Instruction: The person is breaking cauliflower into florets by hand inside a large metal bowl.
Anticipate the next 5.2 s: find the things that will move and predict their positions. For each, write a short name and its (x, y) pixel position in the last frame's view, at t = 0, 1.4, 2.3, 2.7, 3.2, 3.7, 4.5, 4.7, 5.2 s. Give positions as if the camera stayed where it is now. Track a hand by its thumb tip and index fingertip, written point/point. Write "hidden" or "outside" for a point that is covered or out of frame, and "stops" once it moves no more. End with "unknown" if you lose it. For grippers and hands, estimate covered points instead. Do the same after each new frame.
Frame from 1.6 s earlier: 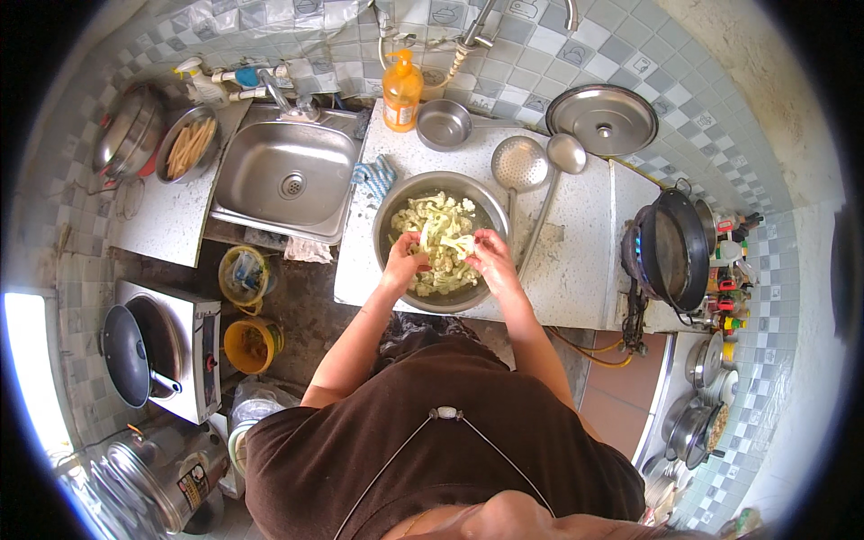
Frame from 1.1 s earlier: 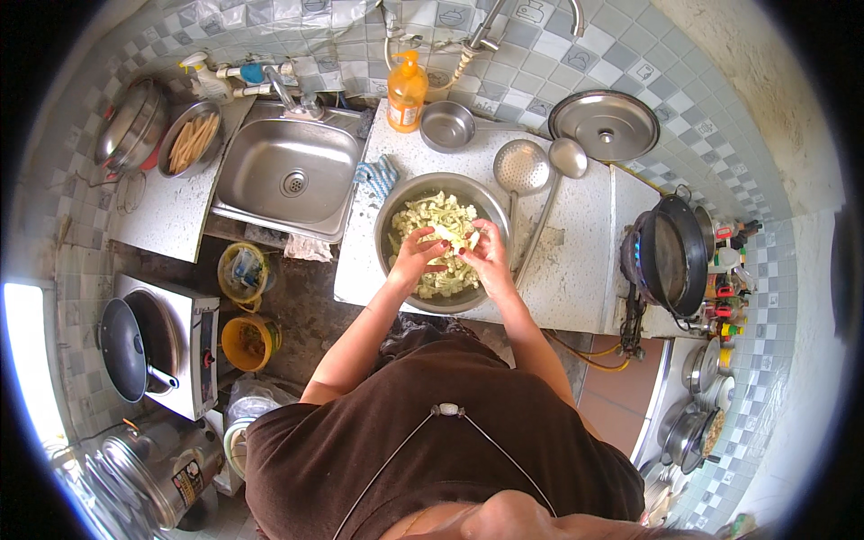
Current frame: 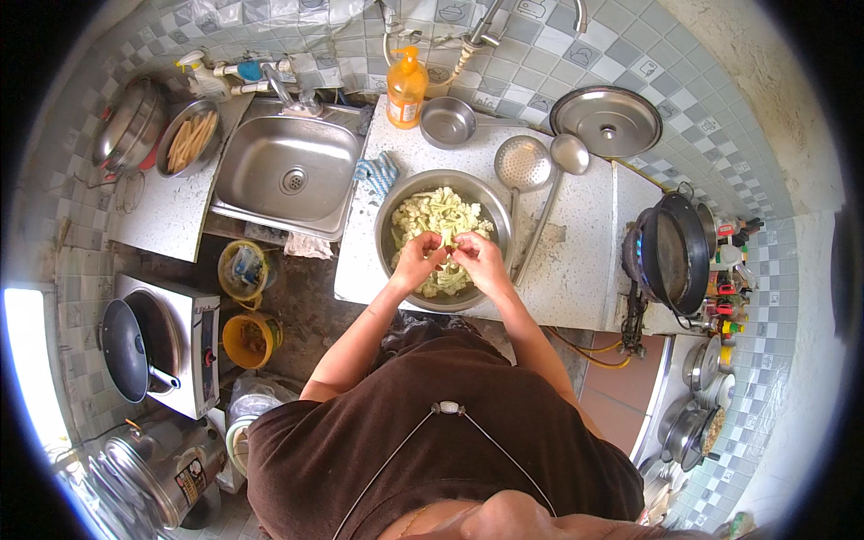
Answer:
left hand: (444, 252)/(445, 245) (427, 279)/(429, 268) (442, 299)/(448, 286) (440, 302)/(445, 292) (427, 253)/(400, 234) (431, 247)/(428, 235) (448, 251)/(448, 242) (444, 249)/(447, 237) (436, 250)/(434, 250)
right hand: (455, 252)/(455, 242) (430, 235)/(429, 224) (430, 251)/(430, 239) (436, 244)/(428, 233) (457, 253)/(481, 240) (474, 233)/(466, 226) (462, 246)/(459, 240) stops

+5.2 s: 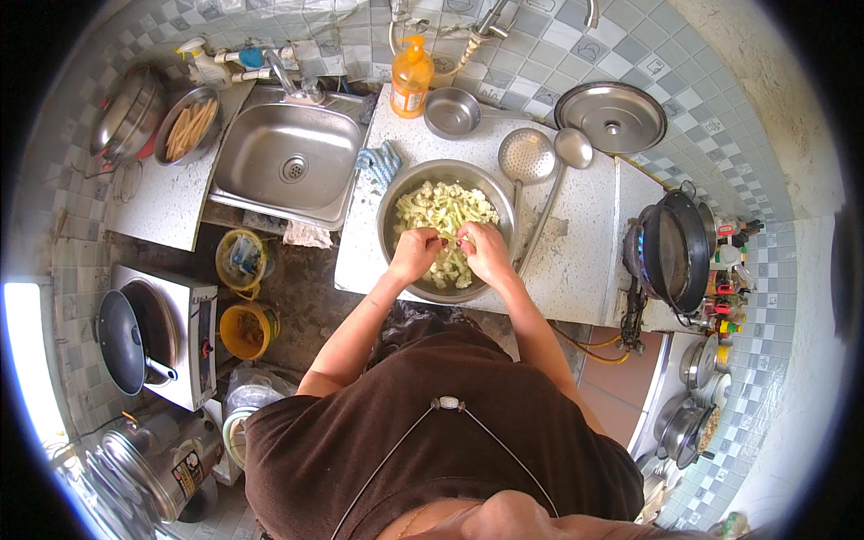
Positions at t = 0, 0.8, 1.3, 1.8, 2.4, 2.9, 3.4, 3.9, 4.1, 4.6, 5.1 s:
left hand: (439, 241)/(437, 241) (412, 254)/(416, 243) (433, 248)/(431, 237) (447, 249)/(450, 250) (452, 253)/(449, 238) (425, 263)/(417, 247) (432, 233)/(438, 234) (433, 235)/(430, 234) (429, 263)/(420, 244) (435, 261)/(435, 236) (431, 255)/(426, 220)
right hand: (466, 241)/(464, 233) (456, 268)/(461, 259) (465, 249)/(460, 250) (457, 252)/(456, 249) (481, 237)/(478, 233) (448, 270)/(448, 253) (456, 240)/(455, 234) (468, 236)/(466, 233) (477, 261)/(480, 254) (458, 260)/(455, 245) (472, 246)/(474, 229)

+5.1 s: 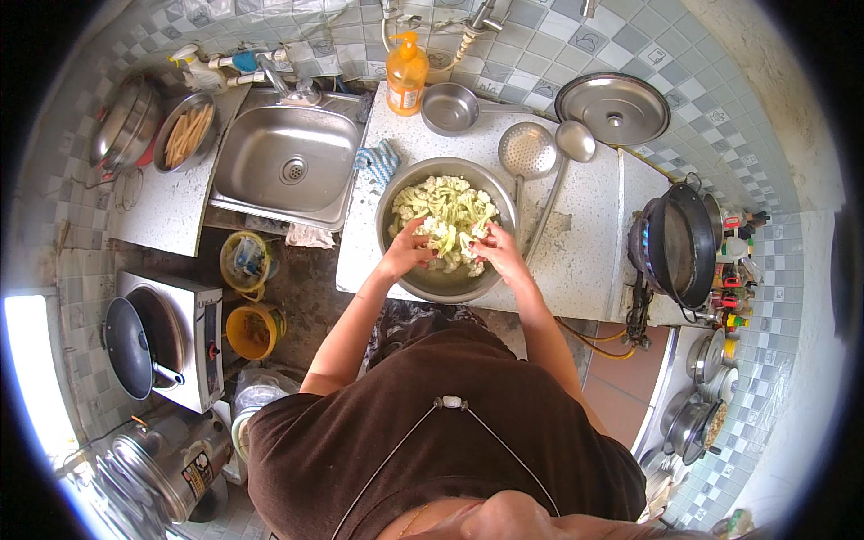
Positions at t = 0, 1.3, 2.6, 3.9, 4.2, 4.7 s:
left hand: (431, 254)/(426, 218) (438, 242)/(434, 243) (428, 224)/(431, 214) (438, 251)/(429, 227) (434, 241)/(427, 224) (436, 251)/(430, 221)

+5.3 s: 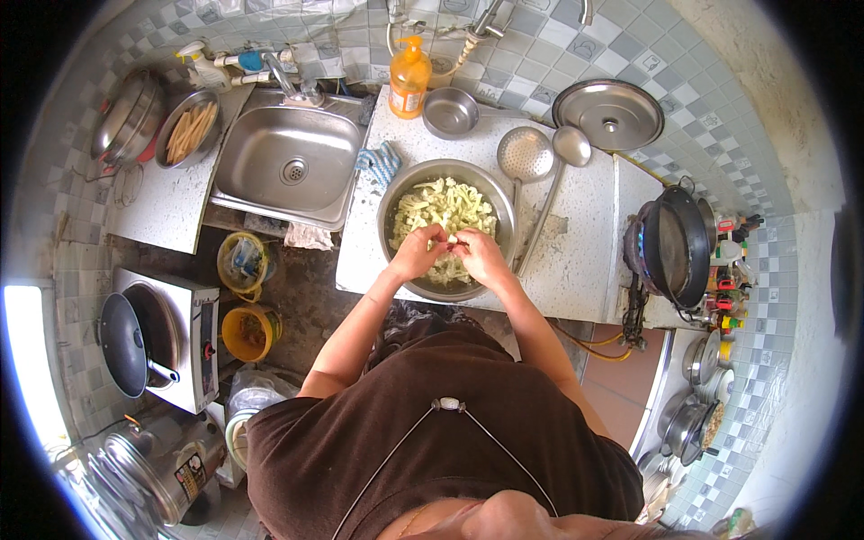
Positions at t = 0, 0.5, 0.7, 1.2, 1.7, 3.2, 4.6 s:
left hand: (447, 246)/(444, 240) (414, 224)/(415, 218) (427, 253)/(423, 246) (436, 281)/(431, 258) (437, 262)/(440, 244) (430, 244)/(424, 229) (449, 266)/(449, 246)
right hand: (456, 248)/(456, 244) (482, 234)/(479, 226) (466, 263)/(463, 255) (468, 246)/(470, 243) (453, 259)/(452, 238) (475, 244)/(491, 225) (468, 246)/(476, 221)

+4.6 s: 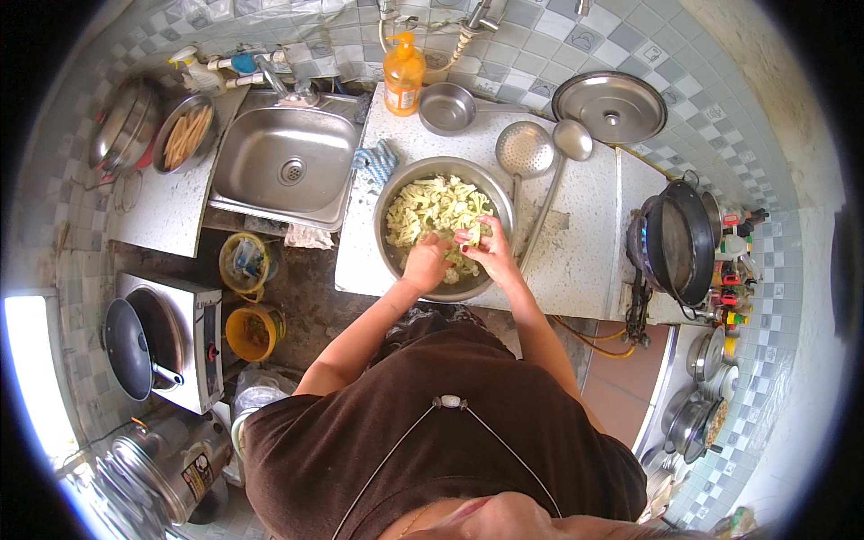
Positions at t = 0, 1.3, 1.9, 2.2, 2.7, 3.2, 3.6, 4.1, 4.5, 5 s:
left hand: (450, 264)/(449, 244) (435, 242)/(433, 224) (443, 250)/(443, 226) (448, 243)/(448, 227) (449, 247)/(447, 231) (445, 247)/(447, 237) (446, 243)/(445, 242) (449, 250)/(454, 254) (449, 247)/(450, 246) (445, 244)/(448, 240)
right hand: (467, 245)/(476, 219) (458, 246)/(459, 229) (458, 239)/(457, 231) (462, 240)/(459, 229) (460, 243)/(460, 235) (458, 242)/(461, 234) (457, 240)/(461, 232) (460, 243)/(459, 240) stops

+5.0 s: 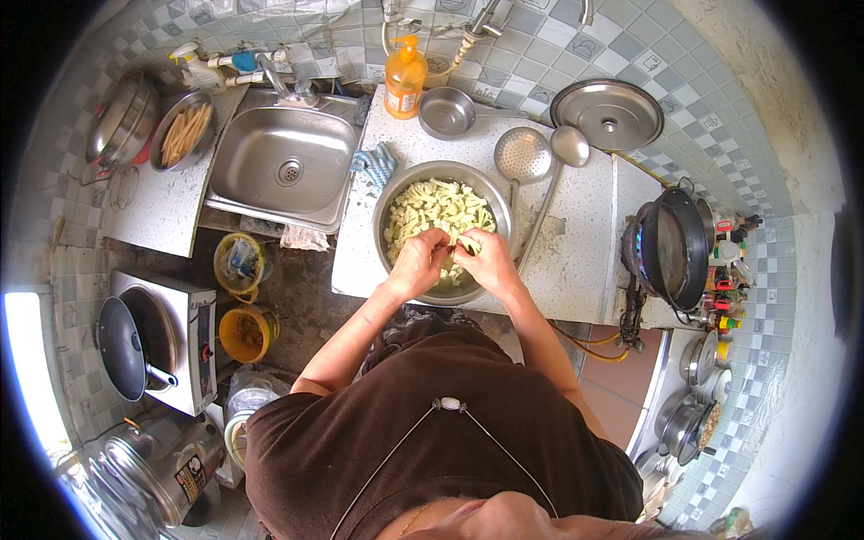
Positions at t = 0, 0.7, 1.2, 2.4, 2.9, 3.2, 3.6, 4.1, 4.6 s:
long-stemmed cauliflower piece: (463, 242) (490, 250) (470, 252) (452, 248) (451, 249) (449, 247) (455, 245) (452, 255) (448, 274)
left hand: (444, 249)/(446, 245) (419, 235)/(424, 237) (453, 255)/(452, 246) (445, 254)/(448, 251) (447, 260)/(449, 249) (440, 252)/(447, 246) (441, 249)/(445, 247) (445, 261)/(447, 257) (442, 281)/(440, 275)
right hand: (458, 248)/(461, 244) (490, 240)/(477, 243) (481, 235)/(461, 236) (458, 257)/(460, 251) (459, 256)/(458, 251) (462, 249)/(458, 242) (459, 251)/(459, 248) (456, 257)/(458, 256) (454, 278)/(456, 278)

